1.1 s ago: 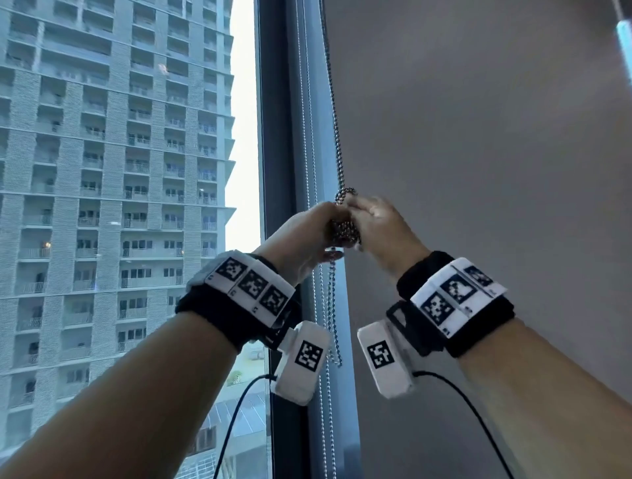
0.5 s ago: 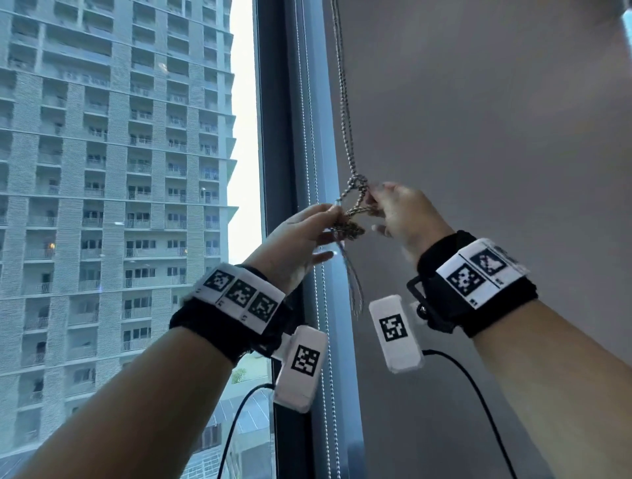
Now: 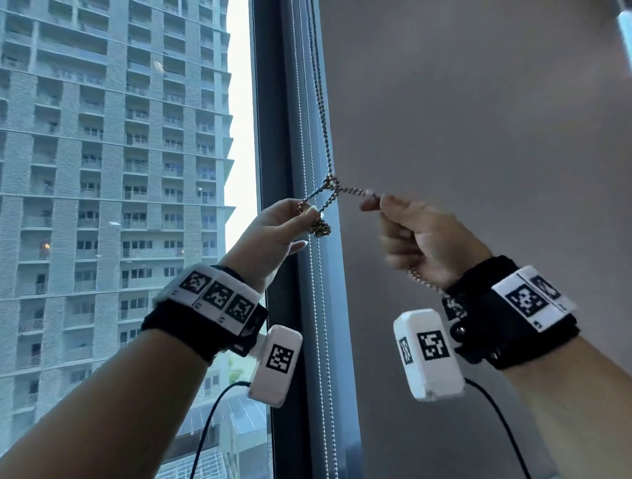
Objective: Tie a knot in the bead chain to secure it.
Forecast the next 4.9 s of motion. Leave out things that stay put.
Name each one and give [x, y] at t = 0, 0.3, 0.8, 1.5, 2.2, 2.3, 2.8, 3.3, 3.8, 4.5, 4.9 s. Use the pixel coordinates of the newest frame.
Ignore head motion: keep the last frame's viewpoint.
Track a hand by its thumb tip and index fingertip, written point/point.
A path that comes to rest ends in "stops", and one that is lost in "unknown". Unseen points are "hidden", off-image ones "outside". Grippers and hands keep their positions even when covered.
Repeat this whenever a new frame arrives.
metal bead chain: [330, 190] [318, 227] [332, 243] [331, 190] [323, 152] [301, 158] [323, 179] [334, 178] [329, 181] stops
left hand: [317, 210]/[316, 215] [319, 229]/[319, 217] [317, 244]/[322, 211] [343, 196]/[348, 181] [300, 189]/[322, 155] [304, 193]/[306, 164] [321, 193]/[333, 191] [336, 181]/[340, 195] [324, 181]/[333, 188] [317, 166]/[338, 192] [300, 155]/[305, 178]
right hand: [382, 197]/[367, 207] [360, 259]/[365, 285] [346, 303]/[349, 330] [378, 239]/[386, 233] [372, 189]/[345, 165] [366, 188]/[340, 166] [357, 196]/[339, 195] [344, 203]/[337, 207] [329, 190]/[333, 190] [330, 181]/[341, 179] [341, 182]/[346, 192]

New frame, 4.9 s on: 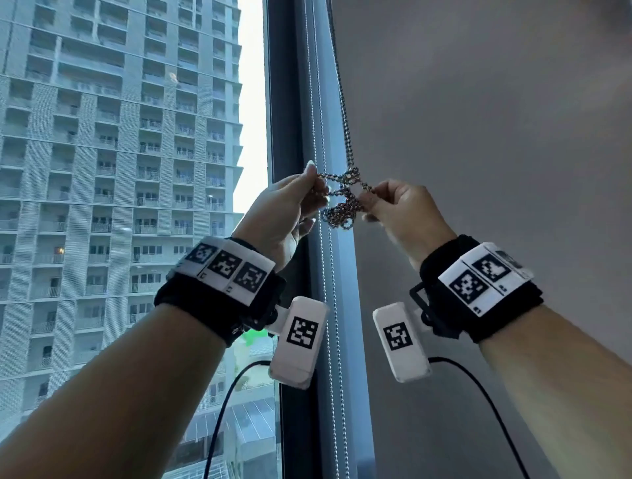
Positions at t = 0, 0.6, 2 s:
metal bead chain: [347, 194] [352, 207] [341, 203]
left hand: [316, 165]/[321, 188] [333, 227]/[343, 245] [363, 301]/[367, 326]
right hand: [356, 192]/[361, 202] [366, 200]/[371, 205] [328, 200]/[337, 229]

